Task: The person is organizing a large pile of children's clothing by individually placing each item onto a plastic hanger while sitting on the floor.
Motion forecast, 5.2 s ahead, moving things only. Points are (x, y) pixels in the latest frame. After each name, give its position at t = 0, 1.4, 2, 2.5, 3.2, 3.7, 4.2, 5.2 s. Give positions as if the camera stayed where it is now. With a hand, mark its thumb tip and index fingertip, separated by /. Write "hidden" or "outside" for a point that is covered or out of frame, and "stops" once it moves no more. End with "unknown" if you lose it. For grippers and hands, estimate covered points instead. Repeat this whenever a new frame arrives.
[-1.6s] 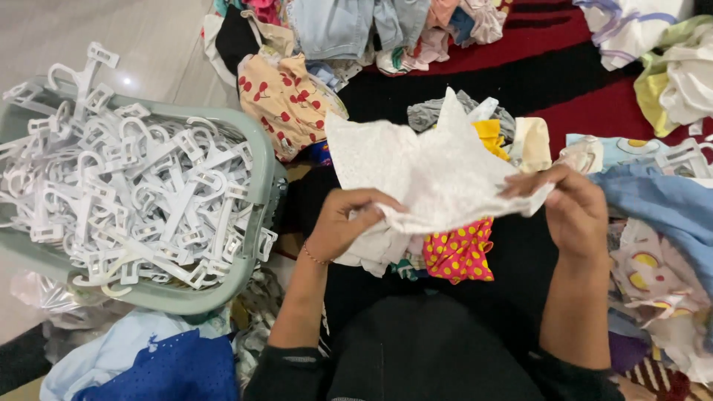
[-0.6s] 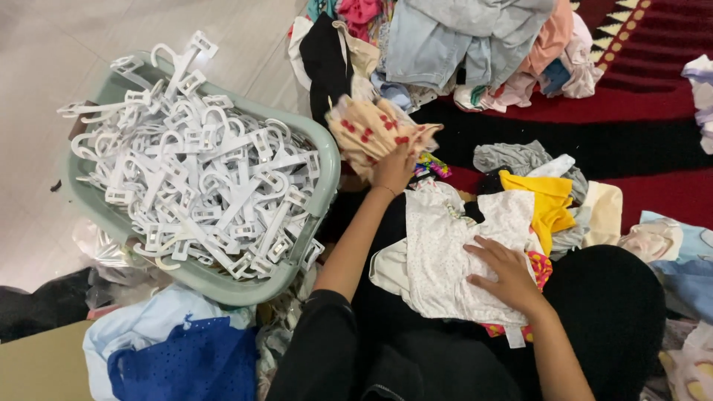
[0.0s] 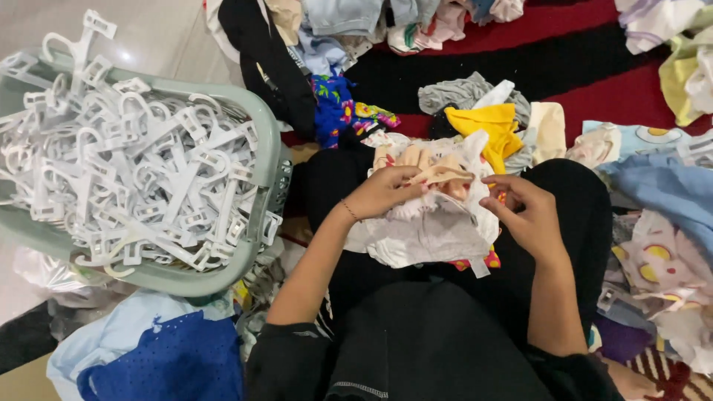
peach cherry-print shorts: (432, 169) (429, 117) (375, 202) (366, 192) (368, 201) (385, 188) (411, 188) (402, 187)
pale pink animal-print shorts: (446, 206) (413, 237) stops
white plastic clip hanger: hidden hidden (211, 206) (227, 190) (299, 179) (389, 194) (398, 190) (422, 217)
left hand: (418, 190)/(426, 185) (354, 90)/(348, 74) (366, 251)/(364, 242) (370, 242)/(365, 236) (376, 241)/(370, 237) (367, 238)/(367, 233) stops
right hand: (483, 203)/(487, 183) (525, 86)/(533, 80) (433, 222)/(433, 212) (235, 174)/(227, 149) (325, 144)/(325, 128) (426, 195)/(430, 170) (360, 195)/(358, 185) (382, 231)/(387, 226)

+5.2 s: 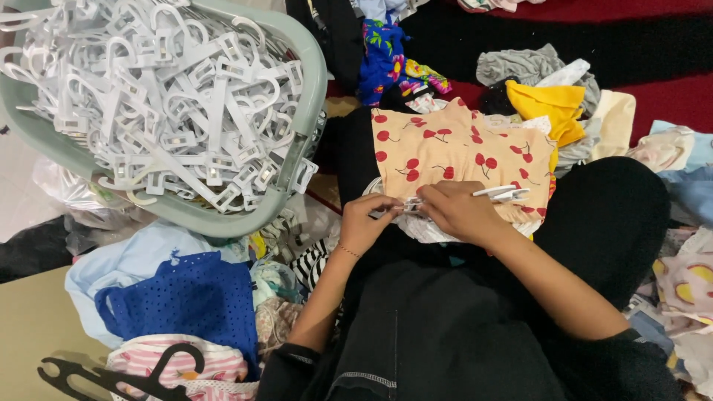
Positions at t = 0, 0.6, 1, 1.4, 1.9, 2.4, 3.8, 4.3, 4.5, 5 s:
peach cherry-print shorts: (462, 162) (461, 160) (465, 156) (463, 160) (470, 163) (472, 160) (500, 162) (495, 166) (492, 162) (473, 150)
white plastic clip hanger: (468, 197) (465, 195) (468, 190) (461, 171) (454, 172) (454, 167) (487, 198) (476, 208) (476, 208) (476, 187)
left hand: (398, 211)/(401, 204) (397, 211)/(396, 203) (417, 210)/(411, 198) (420, 196)/(405, 196) (411, 197)/(400, 195) (410, 198)/(400, 193) (508, 205)/(515, 191) (500, 210)/(508, 204) (497, 211)/(505, 207) (519, 205)/(536, 178)
right hand: (422, 205)/(429, 202) (425, 204)/(427, 197) (424, 201)/(420, 183) (517, 208)/(522, 193) (511, 221)/(513, 207) (509, 220)/(514, 202) (545, 212)/(541, 207) (541, 218)/(535, 219) (534, 220)/(535, 217) (510, 202)/(519, 189)

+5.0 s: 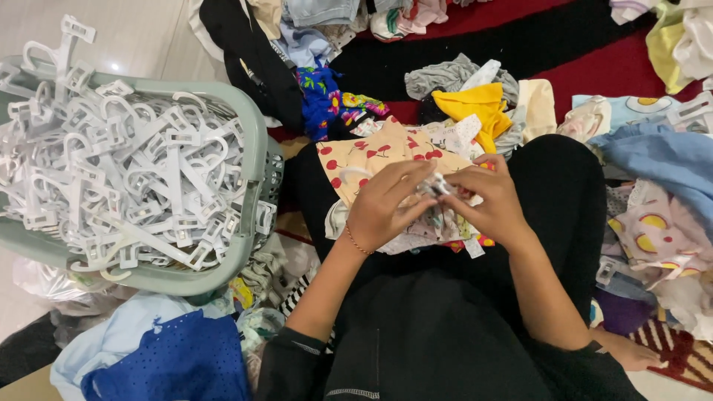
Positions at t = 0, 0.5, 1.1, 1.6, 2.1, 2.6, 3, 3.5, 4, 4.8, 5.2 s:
peach cherry-print shorts: (388, 156) (458, 162) (548, 75) (473, 87) (401, 187) (405, 190) (416, 187) (407, 191) (403, 191) (418, 179) (416, 182)
white plastic clip hanger: (401, 187) (495, 105) (585, 15) (489, 74) (357, 217) (358, 228) (364, 236) (364, 239) stops
left hand: (432, 194)/(434, 167) (374, 183)/(366, 181) (352, 168)/(354, 167) (370, 172)/(375, 168) (316, 213)/(340, 178) (352, 230)/(339, 190) (364, 245)/(338, 202) (366, 248)/(340, 207) (365, 253)/(340, 212) (372, 254)/(343, 214) (371, 253)/(342, 214)
right hand: (438, 194)/(442, 181) (567, 143)/(561, 138) (625, 61)/(634, 68) (504, 130)/(526, 134) (408, 179)/(405, 153) (419, 171)/(422, 155) (355, 182)/(347, 164) (393, 129)/(391, 109) (385, 127)/(383, 107) (379, 227)/(387, 224) (388, 223)/(385, 224)

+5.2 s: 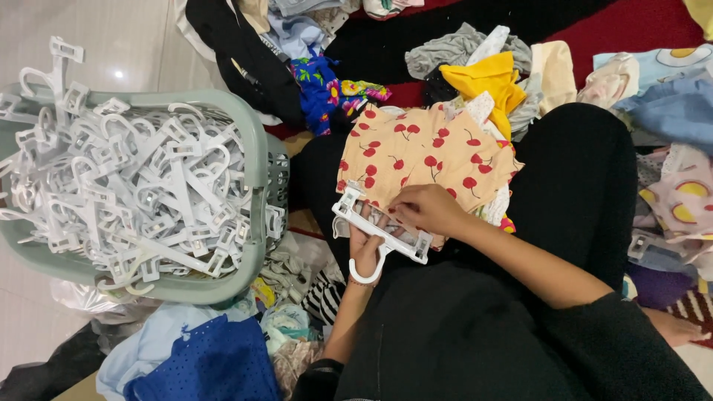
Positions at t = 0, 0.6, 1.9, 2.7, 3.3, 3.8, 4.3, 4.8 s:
white patterned shorts: (480, 109) (480, 109) (480, 109) (480, 109) (480, 109) (480, 109) (480, 109) (432, 144)
peach cherry-print shorts: (427, 165) (441, 167) outside outside outside outside stops
pale pink animal-print shorts: (430, 180) (430, 180) (430, 180) (430, 180) (430, 180) (430, 180) (414, 177) (428, 125)
white plastic clip hanger: (381, 232) (383, 224) outside outside outside hidden hidden hidden
left hand: (387, 242)/(354, 204) (382, 226)/(355, 199) (362, 200)/(355, 176) (337, 194)/(332, 173) (355, 193)/(348, 168) (365, 221)/(358, 203) (367, 223)/(372, 217) (367, 151)/(374, 136)
right hand: (400, 211)/(397, 212) (415, 241)/(411, 234) outside outside outside (689, 164)/outside (461, 220)/(456, 207) (504, 136)/(486, 123)

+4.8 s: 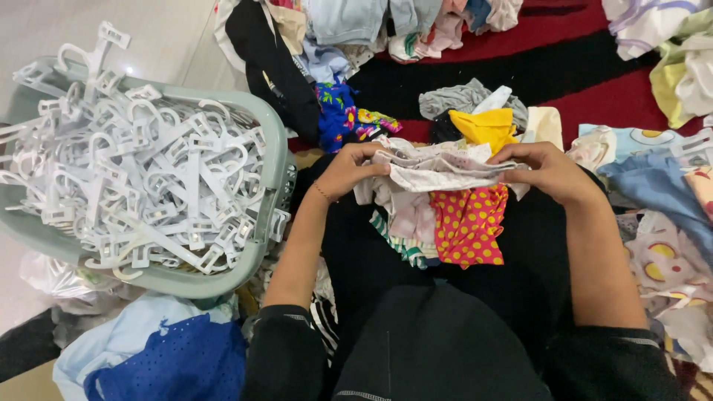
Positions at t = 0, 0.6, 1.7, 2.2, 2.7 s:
white patterned shorts: (435, 178) (416, 217) stops
pale pink animal-print shorts: (440, 159) (464, 66) (421, 170) (422, 164) (416, 176)
white plastic clip hanger: hidden hidden hidden (186, 192) (366, 110)
left hand: (386, 172)/(394, 160) (372, 59)/(376, 34) (370, 207)/(362, 215) (373, 191)/(370, 190) (377, 198)/(375, 193)
right hand: (508, 180)/(494, 166) (556, 75)/(563, 51) (208, 188)/(206, 182) (193, 220)/(183, 215) (331, 132)/(324, 113)

